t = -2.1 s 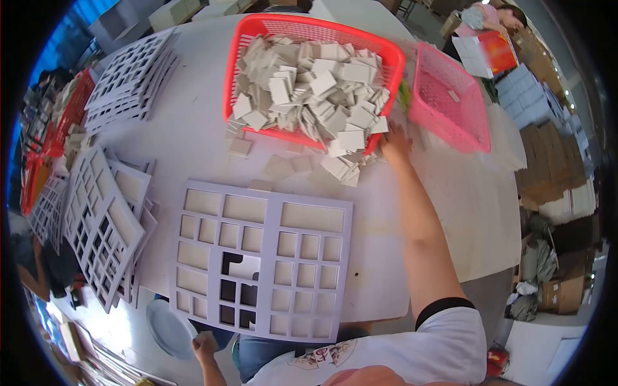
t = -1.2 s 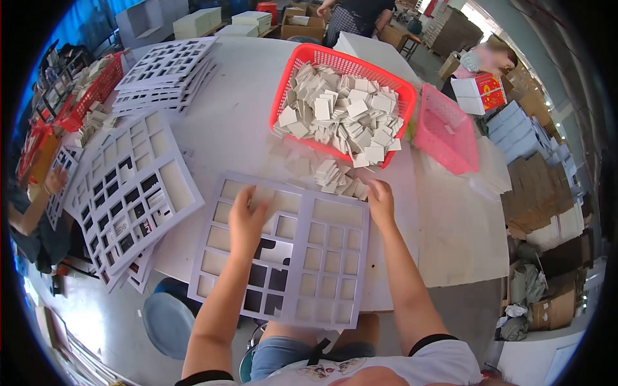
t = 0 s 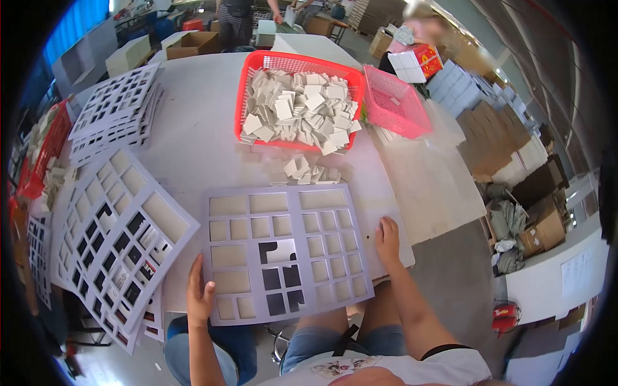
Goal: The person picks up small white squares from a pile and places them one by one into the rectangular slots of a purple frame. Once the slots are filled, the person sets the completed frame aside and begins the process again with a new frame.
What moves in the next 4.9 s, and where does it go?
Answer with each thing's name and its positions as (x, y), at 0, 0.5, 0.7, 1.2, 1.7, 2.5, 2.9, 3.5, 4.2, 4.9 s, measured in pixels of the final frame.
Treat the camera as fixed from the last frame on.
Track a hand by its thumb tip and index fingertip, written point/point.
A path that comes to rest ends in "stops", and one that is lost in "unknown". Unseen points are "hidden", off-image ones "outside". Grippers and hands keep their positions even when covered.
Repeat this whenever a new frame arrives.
purple slotted frame: (127, 236) (127, 236) (127, 236) (127, 236) (127, 236) (127, 236) (127, 236) (118, 242) (215, 256) (340, 274)
small white square: hidden hidden hidden hidden hidden hidden (413, 178) (407, 177) (345, 258) (391, 215)
left hand: (215, 282)/(200, 259) (214, 282)/(200, 260) (214, 282)/(199, 258) (201, 275)/(194, 252) (205, 268)/(200, 252) (204, 271)/(197, 257) (218, 289)/(211, 266) (169, 299)/(166, 296) (287, 275)/(289, 272) (254, 367)/(247, 342)
right hand: (378, 229)/(382, 220) (379, 230)/(383, 221) (402, 271)/(409, 263) (358, 329)/(357, 335) (356, 313)/(355, 322) (428, 224)/(426, 227) (411, 179)/(416, 176) (409, 176)/(410, 174) (356, 249)/(350, 242) (396, 212)/(394, 210)

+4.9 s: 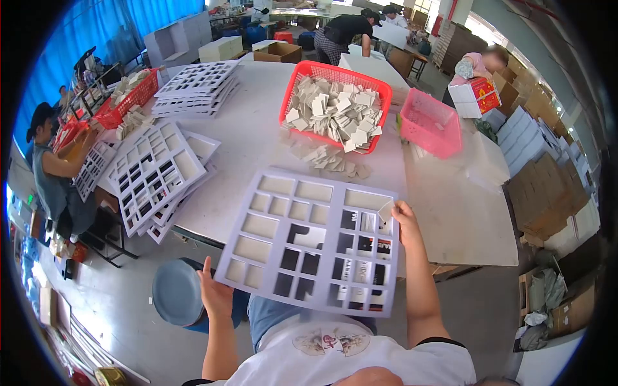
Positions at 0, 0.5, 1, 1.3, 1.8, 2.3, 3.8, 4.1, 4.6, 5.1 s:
small white square: (386, 210) (378, 209) (369, 205) (364, 218) (364, 220) (364, 218) hidden (363, 218) stops
small white square: hidden hidden hidden hidden (321, 166) (326, 180) (331, 213) stops
small white square: hidden hidden hidden hidden hidden hidden hidden (365, 161) (361, 188) (346, 236)
small white square: hidden hidden hidden hidden hidden hidden hidden hidden (338, 156) (317, 214)
left hand: (199, 271)/(210, 256) (222, 259)/(223, 248) (220, 223)/(217, 217) (293, 167)/(291, 164) (337, 177)/(331, 169) (327, 178)/(326, 171) (333, 207)/(335, 201) (340, 175)/(344, 169) (343, 164)/(345, 160) (317, 209)/(320, 200)
right hand: (391, 208)/(390, 207) (383, 208)/(385, 208) (375, 204)/(376, 202) (368, 215)/(367, 212) (369, 215)/(368, 212) (368, 214)/(369, 208) (352, 212)/(351, 208) (365, 170)/(364, 165) (366, 187)/(366, 185) (349, 231)/(351, 227)

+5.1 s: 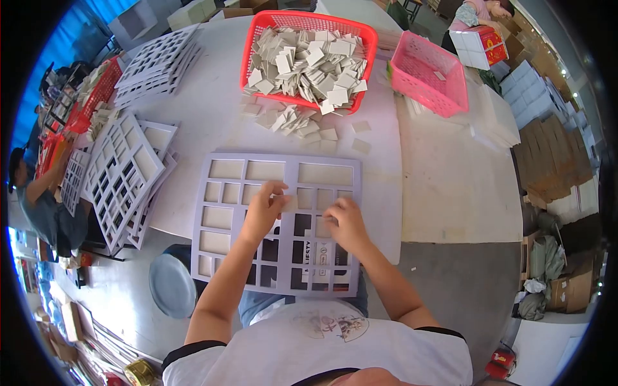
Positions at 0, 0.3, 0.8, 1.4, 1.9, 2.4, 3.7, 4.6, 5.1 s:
small white square: (288, 202) (299, 218) (302, 224) stops
small white square: (361, 146) (361, 146) (367, 143) (345, 225) stops
small white square: hidden hidden hidden (315, 138) (316, 136) (300, 250) stops
small white square: (361, 126) (361, 126) (361, 126) (361, 126) (361, 126) (349, 138) (322, 252) stops
small white square: hidden hidden hidden hidden hidden hidden (331, 121) (343, 251) (344, 252)
small white square: hidden hidden hidden hidden hidden hidden (286, 132) (297, 272) (298, 274)
left hand: (285, 199)/(288, 187) (294, 215)/(300, 206) (299, 221)/(303, 216) (320, 153)/(321, 148) (321, 147)/(320, 139) (295, 243)/(302, 238) (306, 142)/(293, 138) (292, 264)/(294, 260) (293, 267)/(294, 264)
right hand: (327, 220)/(329, 215) (352, 166)/(354, 157) (370, 147)/(370, 137) (350, 221)/(350, 217) (366, 144)/(372, 138) (354, 137)/(355, 133) (331, 136)/(329, 127) (353, 245)/(351, 241) (352, 247)/(352, 244)

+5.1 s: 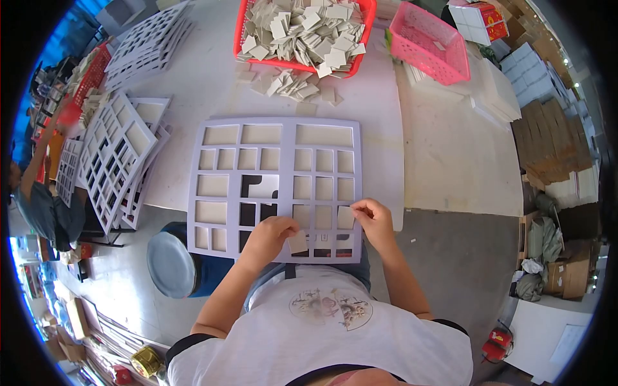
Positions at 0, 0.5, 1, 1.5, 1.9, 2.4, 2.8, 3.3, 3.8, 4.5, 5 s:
bunch of white squares: hidden hidden hidden hidden (286, 80) (280, 88) (271, 115) (325, 141) (324, 184) (279, 202) (280, 224)
small white square: hidden hidden hidden hidden hidden hidden hidden hidden hidden (347, 219) (343, 245)
left hand: (293, 233)/(294, 230) (298, 240)/(300, 233) (302, 243)/(304, 230) (286, 188)/(288, 176) (283, 93)/(276, 68) (275, 97)/(281, 82) (266, 114)/(264, 99) (326, 135)/(335, 128) (322, 178)/(319, 162) (278, 199)/(270, 180) (278, 220)/(271, 201)
right hand: (355, 211)/(354, 207) (353, 215)/(353, 210) (348, 217)/(350, 213) (348, 165)/(348, 159) (304, 94)/(317, 85) (325, 97)/(325, 90) (330, 103)/(329, 104) (368, 144)/(371, 136) (337, 184)/(340, 173) (350, 215)/(350, 212) (349, 241)/(349, 237)

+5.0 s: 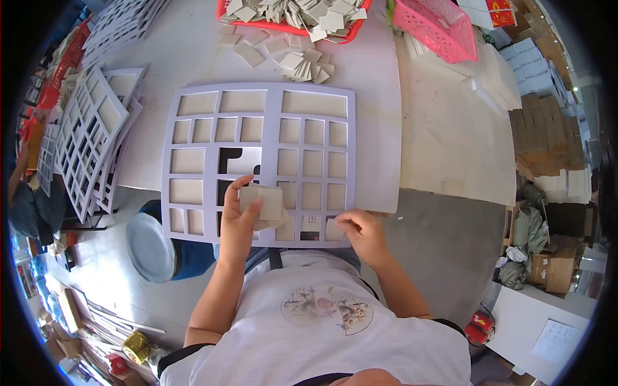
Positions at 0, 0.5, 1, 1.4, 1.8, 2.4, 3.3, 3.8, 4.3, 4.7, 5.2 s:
purple slotted frame: (89, 135) (89, 135) (89, 135) (89, 135) (89, 135) (90, 139) (259, 176) (264, 173) stops
bunch of white squares: (263, 206) (284, 221) (269, 216) (255, 210) (189, 203) (88, 210) (239, 215) (276, 168) (278, 132) (288, 130) (286, 132)
small white square: hidden hidden (308, 218) (308, 229) (304, 233) hidden hidden hidden hidden hidden hidden
small stack of white squares: hidden hidden hidden hidden hidden hidden hidden (319, 152) (317, 130) stops
left hand: (260, 201)/(252, 178) (285, 221)/(277, 195) (268, 211)/(258, 188) (251, 205)/(239, 184) (178, 205)/(170, 191) (86, 217)/(84, 210) (235, 208)/(233, 188) (286, 168)/(283, 153) (273, 128)/(271, 117) (280, 119)/(277, 114) (280, 152)/(285, 140)
right hand: (341, 225)/(340, 219) (309, 226)/(311, 210) (322, 210)/(321, 205) (323, 224)/(318, 221) (307, 228)/(309, 224) (222, 208)/(220, 197) (362, 186)/(365, 168) (328, 143)/(326, 136) (326, 119)/(324, 115) (329, 117)/(330, 114) (330, 147)/(329, 146)

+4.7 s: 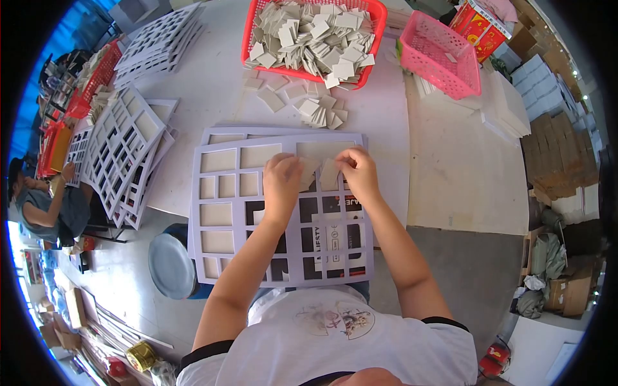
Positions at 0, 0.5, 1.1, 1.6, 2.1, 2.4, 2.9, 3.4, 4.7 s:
bunch of white squares: (303, 174) (301, 176) (301, 176) (301, 176) (316, 168) (320, 166) (319, 167) (332, 179) (332, 179)
small white square: hidden (304, 195) (309, 209) stops
small white square: hidden hidden hidden hidden (356, 197) (355, 207) (354, 210) hidden hidden
small white square: hidden hidden hidden hidden hidden (301, 181) (307, 216) (311, 239) (312, 240)
small white square: hidden hidden hidden hidden hidden hidden hidden (334, 208) (335, 237)
left hand: (296, 164)/(294, 159) (295, 193)/(301, 182) (303, 206)/(308, 197) (304, 205)/(305, 194) (307, 179)/(304, 160) (297, 181)/(296, 166) (298, 212)/(302, 203) (301, 237)/(310, 230) (301, 173)/(306, 165)
right hand: (340, 162)/(341, 159) (339, 190)/(339, 189) (335, 201)/(334, 196) (337, 176)/(341, 167) (363, 189)/(360, 184) (358, 199)/(354, 195) (333, 173)/(327, 159) (342, 200)/(340, 196) (355, 214)/(351, 203)

